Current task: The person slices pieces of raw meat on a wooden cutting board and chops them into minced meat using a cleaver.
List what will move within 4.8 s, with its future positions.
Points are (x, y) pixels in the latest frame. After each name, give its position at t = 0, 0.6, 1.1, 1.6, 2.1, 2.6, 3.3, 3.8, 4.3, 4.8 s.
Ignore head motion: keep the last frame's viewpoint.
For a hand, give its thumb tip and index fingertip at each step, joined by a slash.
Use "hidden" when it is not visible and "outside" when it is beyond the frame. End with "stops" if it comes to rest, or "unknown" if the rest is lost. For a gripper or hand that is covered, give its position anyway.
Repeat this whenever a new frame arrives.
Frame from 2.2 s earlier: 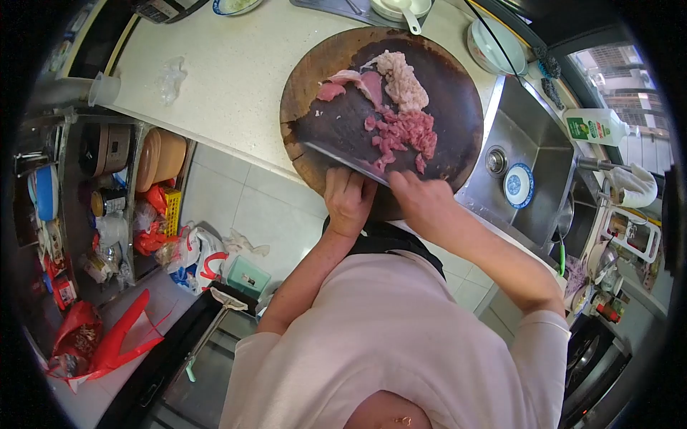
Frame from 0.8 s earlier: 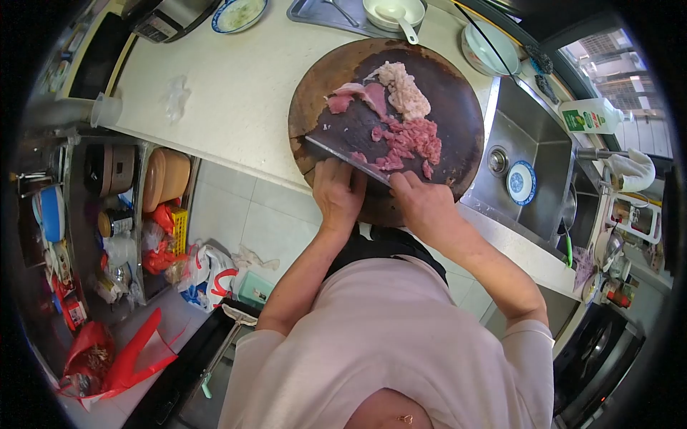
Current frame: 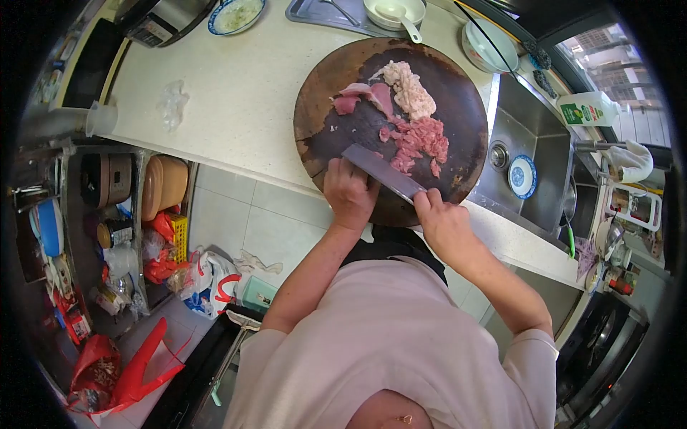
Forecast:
steel cleaver with wooden handle: (382, 173) (376, 167) (365, 105) (381, 167) (368, 148) (346, 142) (359, 151) (402, 117) (440, 137) (450, 139)
small piece of lean raw meat: hidden hidden (367, 159) (368, 159) (369, 159) hidden hidden (366, 157) (395, 137) (371, 163)
pile of chopped red meat: (419, 142) (419, 142) (419, 142) (419, 142) (419, 142) (419, 142) (419, 142) (433, 136) (408, 146) (413, 140)
left hand: (375, 171)/(372, 156) (372, 172)/(370, 158) (370, 170)/(368, 164) (369, 168)/(366, 166) (370, 169)/(368, 166) (368, 167)/(366, 166) (369, 166)/(366, 164) (369, 165)/(364, 163) (401, 147)/(400, 144) (365, 152)/(363, 146)
right hand: (422, 211)/(421, 201) (425, 208)/(423, 200) (397, 153)/(398, 142) (425, 215)/(419, 200) (413, 194)/(411, 181) (399, 189)/(393, 172) (406, 199)/(402, 185) (424, 168)/(432, 159) (448, 187)/(456, 180) (446, 187)/(452, 183)

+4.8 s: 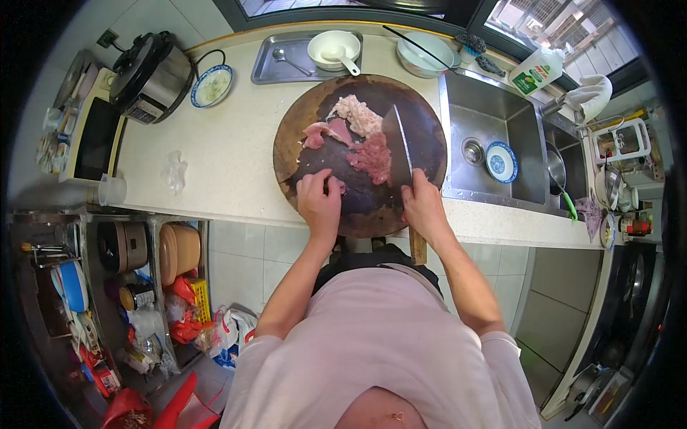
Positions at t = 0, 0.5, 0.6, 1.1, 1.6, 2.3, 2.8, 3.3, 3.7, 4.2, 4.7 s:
steel cleaver with wooden handle: (398, 146) (358, 153) (362, 151) (364, 158) (339, 175) (325, 163) (337, 184) (341, 157) (339, 183) (336, 178) (324, 148)
left hand: (331, 178)/(329, 173) (319, 195)/(316, 191) (319, 196)/(317, 193) (319, 197)/(317, 193) (337, 188)/(334, 186) (339, 191)/(334, 188) (341, 188)/(336, 186) (338, 187)/(337, 187) stops
right hand: (408, 187)/(413, 182) (401, 186)/(397, 173) (404, 179)/(404, 168) (405, 190)/(410, 180) (385, 204)/(384, 196) (365, 191)/(362, 182) (379, 220)/(373, 206) (371, 194)/(370, 186) (374, 214)/(373, 206) (371, 212)/(373, 204) (354, 181)/(359, 177)

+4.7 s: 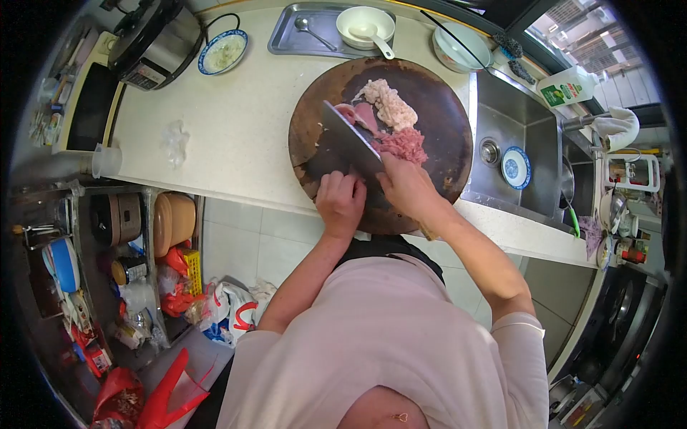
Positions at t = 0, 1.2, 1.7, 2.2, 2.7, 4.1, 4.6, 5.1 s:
steel cleaver with wooden handle: (351, 136) (355, 179) (350, 172) (346, 153) (325, 160) (423, 157) (414, 164) (414, 164)
pink raw meat slice with fat: (366, 116) (366, 116) (366, 116) (366, 116) (366, 116) (366, 116) (364, 140) (361, 165)
left hand: (357, 181)/(355, 182) (353, 184)/(351, 183) (354, 186)/(349, 184) (351, 187)/(351, 185) (350, 186)/(348, 186) (377, 152)/(376, 148) (374, 112)/(375, 108) (355, 146)/(346, 144)
right hand: (381, 177)/(386, 173) (403, 214)/(393, 197) (392, 201)/(393, 194) (385, 188)/(387, 181) (376, 194)/(368, 180) (441, 206)/(446, 202) stops

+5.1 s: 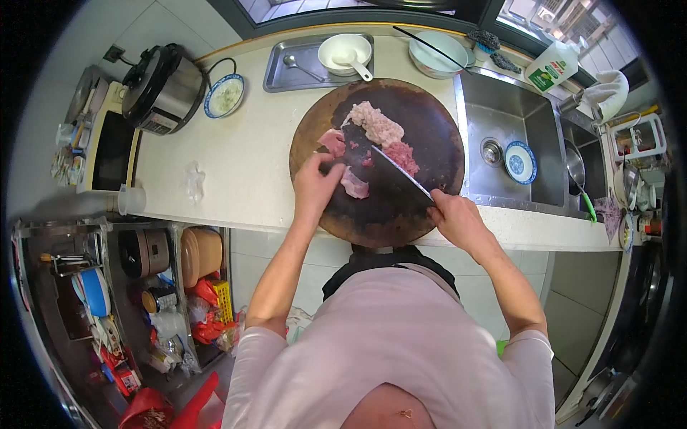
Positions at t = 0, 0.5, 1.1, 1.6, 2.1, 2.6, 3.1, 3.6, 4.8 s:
steel cleaver with wooden handle: (400, 176) (392, 183) (352, 189) (335, 172) (343, 170) (350, 178) (353, 187) (383, 165) (341, 186)
left hand: (344, 168)/(337, 167) (362, 194)/(356, 193) (349, 196)/(346, 188) (348, 189)/(346, 183) (342, 190)/(339, 190) (342, 191)/(339, 193) (343, 192)/(341, 191) (346, 191)/(343, 189) (350, 189)/(344, 177)
right hand: (433, 209)/(438, 205) (426, 216)/(428, 207) (400, 218)/(394, 206) (381, 203)/(377, 193) (392, 205)/(391, 196) (396, 207)/(393, 197) (403, 216)/(395, 204) (415, 202)/(416, 191) (385, 212)/(380, 203)

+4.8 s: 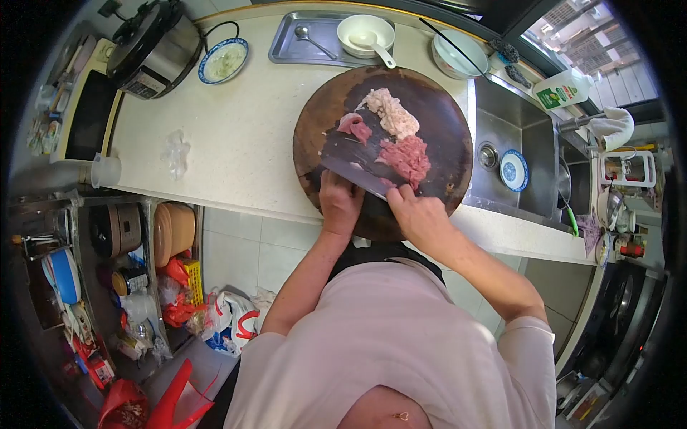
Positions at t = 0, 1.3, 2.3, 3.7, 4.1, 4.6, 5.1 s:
steel cleaver with wooden handle: (355, 175) (354, 135) (347, 175) (338, 168) (343, 175) (338, 164) (305, 156)
left hand: (362, 179)/(358, 165) (356, 180)/(353, 178) (356, 183)/(353, 175) (352, 182)/(348, 180) (357, 181)/(351, 171) (352, 184)/(348, 179) (352, 182)/(348, 181)
right hand: (399, 208)/(396, 197) (380, 174)/(383, 158) (397, 208)/(394, 195) (390, 192)/(387, 182) (398, 202)/(392, 185) (388, 187)/(384, 175) (364, 177)/(366, 173)

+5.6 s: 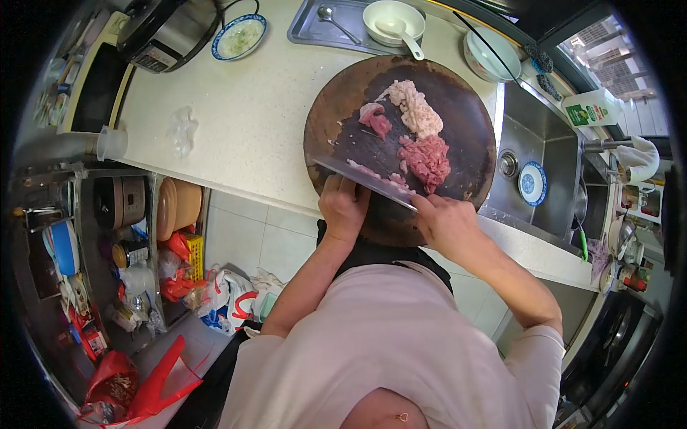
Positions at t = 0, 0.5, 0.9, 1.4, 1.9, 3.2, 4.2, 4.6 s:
steel cleaver with wooden handle: (363, 180) (334, 132) (366, 173) (361, 150) (335, 146) (353, 179) (363, 174) (331, 152)
right hand: (417, 214)/(421, 208) (381, 166)/(386, 166) (405, 215)/(410, 208) (399, 200)/(403, 190) (385, 192)/(389, 187) (409, 205)/(410, 196) (408, 221)/(409, 207) (383, 195)/(386, 188)

